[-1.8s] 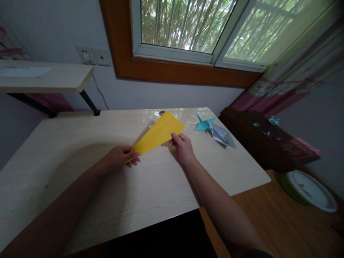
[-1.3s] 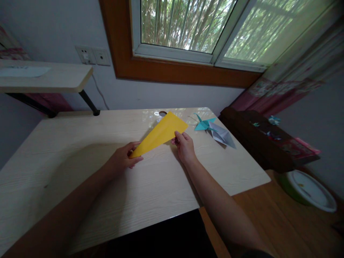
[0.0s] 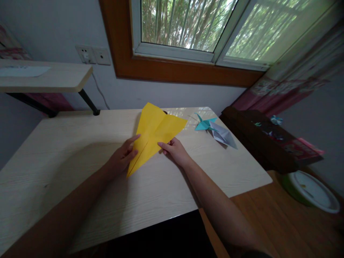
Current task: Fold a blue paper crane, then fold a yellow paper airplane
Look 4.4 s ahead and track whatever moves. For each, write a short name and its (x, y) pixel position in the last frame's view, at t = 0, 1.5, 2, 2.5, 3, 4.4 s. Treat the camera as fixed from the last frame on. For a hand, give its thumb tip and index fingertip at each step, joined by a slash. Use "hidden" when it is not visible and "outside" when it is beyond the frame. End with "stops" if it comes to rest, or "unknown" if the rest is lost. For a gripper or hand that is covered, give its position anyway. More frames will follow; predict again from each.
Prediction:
yellow folded paper airplane: (154, 133) (140, 133) (146, 133) (145, 134) stops
left hand: (137, 151)/(141, 138) (142, 155)/(143, 148) (140, 150)/(140, 139) (147, 163)/(153, 153) (146, 162)/(151, 151) (140, 156)/(145, 145)
right hand: (159, 143)/(161, 145) (150, 154)/(151, 153) (150, 150)/(154, 139) (155, 149)/(156, 142) (156, 151)/(155, 143) (153, 154)/(149, 144)

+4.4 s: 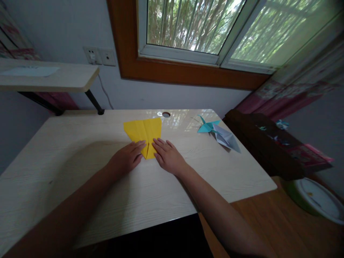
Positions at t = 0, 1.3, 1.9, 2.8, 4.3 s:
yellow folded paper airplane: (145, 135) (146, 135) (145, 135) (132, 138) (134, 136)
left hand: (142, 156)/(147, 145) (146, 161)/(152, 152) (146, 160)/(152, 152) (145, 160)/(148, 150) (132, 148)/(133, 146)
right hand: (155, 155)/(152, 144) (157, 138)/(159, 129) (160, 134)/(162, 126) (155, 150)/(156, 139) (144, 162)/(138, 155)

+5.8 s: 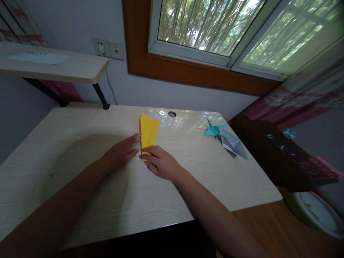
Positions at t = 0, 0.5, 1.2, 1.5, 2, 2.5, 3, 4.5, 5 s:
yellow folded paper airplane: (148, 133) (145, 132) (145, 131) stops
left hand: (137, 150)/(142, 136) (138, 152)/(145, 145) (142, 157)/(149, 151) (143, 159)/(151, 155) (142, 159)/(150, 156) (143, 160)/(150, 155) (146, 162)/(151, 155) (150, 163)/(158, 154) (150, 163)/(157, 153)
right hand: (148, 163)/(140, 160) (151, 158)/(146, 157) (152, 156)/(150, 152) (152, 155)/(149, 152) (152, 156)/(150, 152) (154, 156)/(152, 150) (160, 152)/(159, 152) (158, 151)/(161, 152) (160, 149)/(162, 154)

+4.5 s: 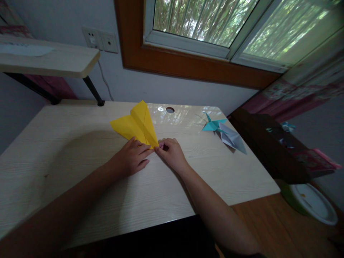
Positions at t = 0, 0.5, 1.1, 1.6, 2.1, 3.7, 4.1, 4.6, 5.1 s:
yellow folded paper airplane: (139, 127) (139, 128) (137, 126) (130, 128) (130, 128) (132, 128) (140, 127) stops
left hand: (148, 161)/(155, 151) (148, 161)/(155, 150) (148, 160)/(154, 151) (148, 161)/(154, 152) (145, 162)/(152, 154) (135, 155)/(141, 150) (135, 153)/(142, 147) (136, 153)/(143, 147) (135, 151)/(140, 148)
right hand: (156, 148)/(159, 149) (158, 146)/(160, 151) (156, 148)/(157, 149) (154, 148)/(152, 149) (153, 151)/(151, 152) (153, 156)/(148, 155) (151, 158)/(145, 154) stops

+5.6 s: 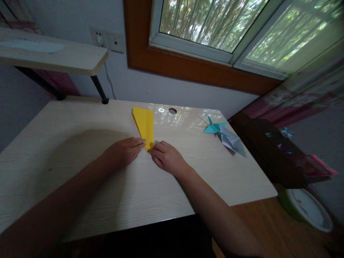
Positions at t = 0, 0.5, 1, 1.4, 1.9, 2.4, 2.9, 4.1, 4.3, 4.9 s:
yellow folded paper airplane: (145, 126) (145, 127) (142, 127) (140, 128) (140, 127) (140, 128) (139, 128) (151, 132) stops
left hand: (139, 151)/(147, 147) (139, 147)/(144, 138) (138, 145)/(142, 140) (136, 142)/(139, 135) (135, 140)/(139, 133) (135, 143)/(138, 136) (135, 141)/(138, 136) (138, 145)/(144, 138) (138, 145)/(144, 138) (142, 150)/(150, 143)
right hand: (153, 156)/(148, 154) (153, 156)/(148, 153) (154, 155)/(148, 155) (154, 155)/(149, 155) (154, 156)/(150, 155) (153, 155)/(150, 155) (151, 156)/(151, 154) (152, 154)/(148, 145) stops

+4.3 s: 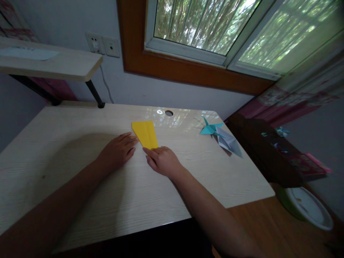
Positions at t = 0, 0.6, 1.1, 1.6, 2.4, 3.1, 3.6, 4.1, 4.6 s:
yellow folded paper airplane: (147, 136) (147, 136) (147, 136) (147, 137) (147, 137) (150, 143) stops
left hand: (134, 149)/(140, 142) (138, 153)/(146, 146) (138, 152)/(144, 146) (136, 146)/(138, 137) (136, 146)/(139, 140) stops

